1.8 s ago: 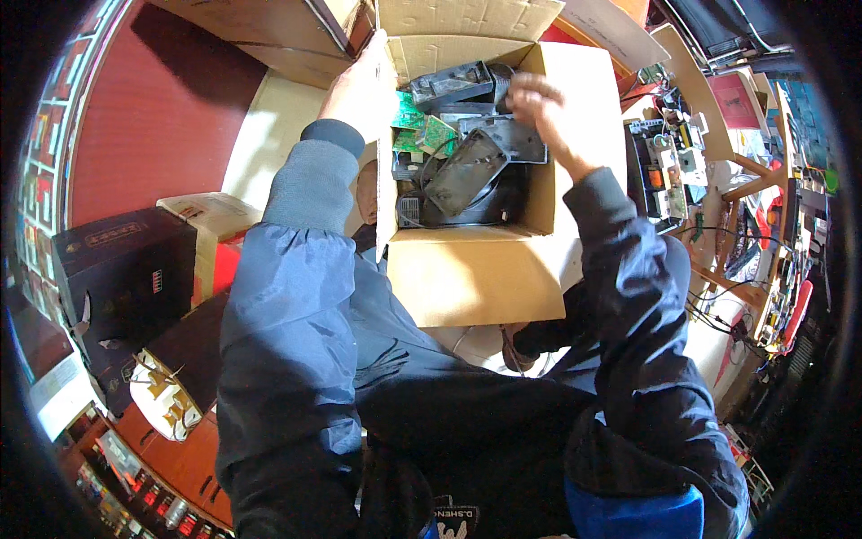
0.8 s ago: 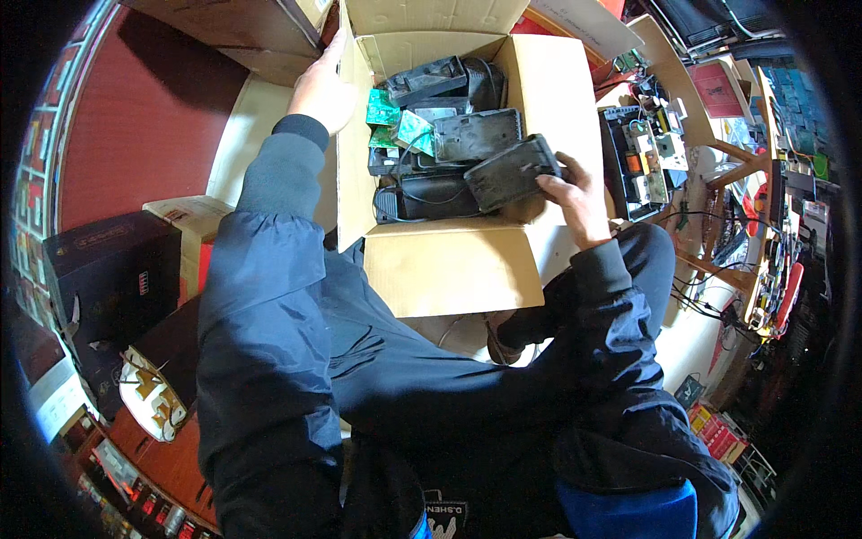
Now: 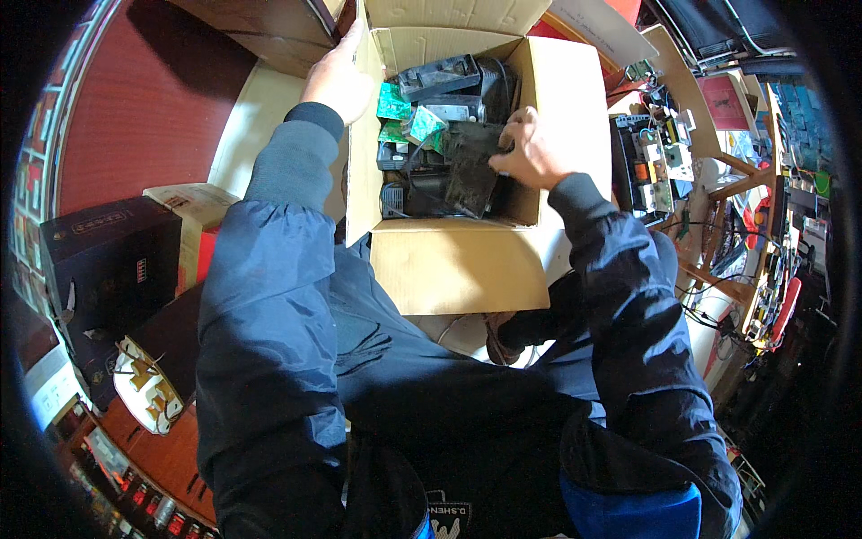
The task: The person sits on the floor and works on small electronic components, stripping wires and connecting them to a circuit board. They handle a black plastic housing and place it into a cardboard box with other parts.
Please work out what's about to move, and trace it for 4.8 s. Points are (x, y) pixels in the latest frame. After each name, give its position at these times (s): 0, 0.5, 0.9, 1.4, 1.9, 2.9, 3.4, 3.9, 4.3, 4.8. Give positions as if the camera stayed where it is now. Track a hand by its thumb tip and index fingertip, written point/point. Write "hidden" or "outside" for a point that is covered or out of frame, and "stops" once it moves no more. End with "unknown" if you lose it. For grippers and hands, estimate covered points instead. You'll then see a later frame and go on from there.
black plastic housing shell: (473, 168) (461, 162) (591, 117) (596, 127) (588, 124) stops
black vented housing shell: hidden (470, 202) (573, 159) stops
green rectangular circuit board: (426, 127) (426, 127) (426, 127) (426, 127) (426, 127) (473, 140) (471, 179) (450, 192) stops
flat black plastic cover: (393, 154) (393, 154) (393, 154) (393, 154) (393, 154) (393, 154) (393, 154) (393, 154) (397, 149) (453, 100)
left hand: (358, 76)/(358, 21) (353, 78)/(357, 20) (351, 74)/(357, 18) (352, 66)/(355, 18) (353, 66)/(357, 18) (375, 49)/(364, 15) (356, 76)/(357, 21) (357, 77)/(357, 20) (362, 71)/(360, 20) (370, 64)/(366, 20)
right hand: (497, 166)/(509, 148) (493, 208)/(498, 188) (604, 146)/(602, 141) (623, 164)/(623, 163) (551, 189)/(551, 190) (474, 166)/(493, 131) (480, 203)/(487, 163) (455, 203)/(457, 176) (413, 163)/(419, 151) (493, 105)/(489, 109)

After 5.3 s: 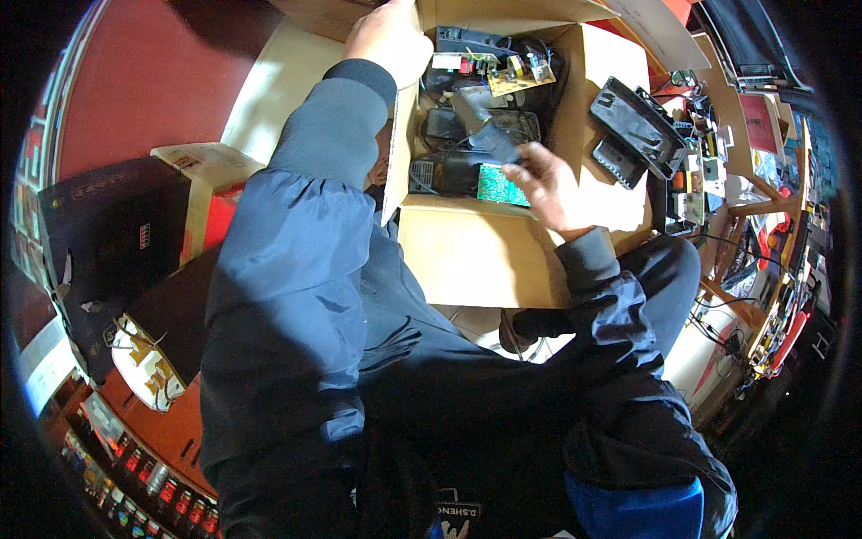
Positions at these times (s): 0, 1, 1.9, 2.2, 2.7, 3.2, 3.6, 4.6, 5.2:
flat black plastic cover: (485, 128) (453, 151) (505, 122) (475, 145) (447, 138) stops
black housing shell with circuit board: (473, 43) (473, 43) (473, 43) (473, 43) (464, 38) (466, 34) (504, 137) (489, 121) (489, 121)
left hand: (418, 18)/outside (400, 40)/outside (418, 19)/outside (412, 26)/outside (409, 36)/outside (423, 24)/outside (423, 23)/outside (410, 50)/outside (411, 48)/outside
right hand: (508, 171)/(512, 163) (484, 194)/(481, 181) (518, 158)/(528, 156) (511, 182)/(508, 166) (493, 53)/(502, 36) (488, 58)/(492, 55) (525, 179)/(525, 167) (460, 80)/(474, 73) (440, 87)/(461, 73)

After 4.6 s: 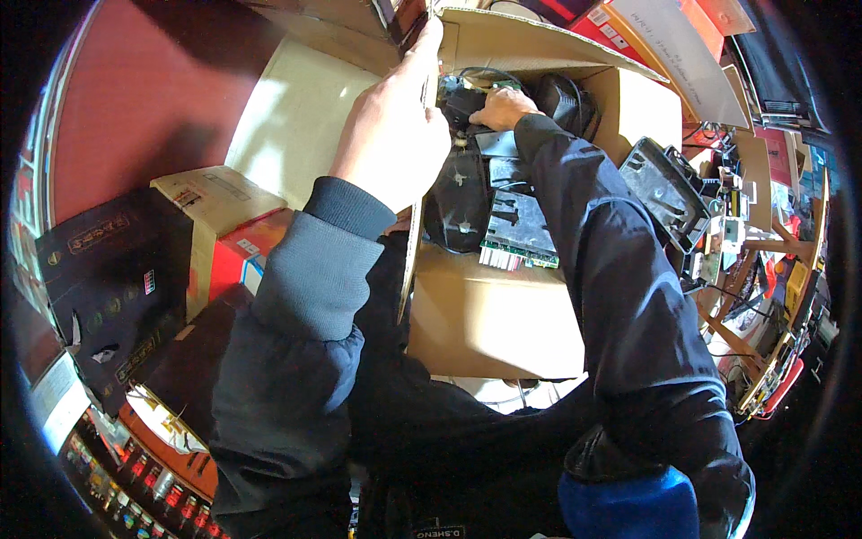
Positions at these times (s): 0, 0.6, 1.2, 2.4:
black power adapter with cord: (465, 105) (457, 107) (484, 118) (782, 436)
left hand: (429, 108)/(430, 25) (430, 106)/(436, 26) (430, 106)/(433, 31) (514, 109)/(511, 47)
right hand: (478, 112)/(492, 103) (457, 119)/(479, 102) (500, 147)/(517, 111) unknown

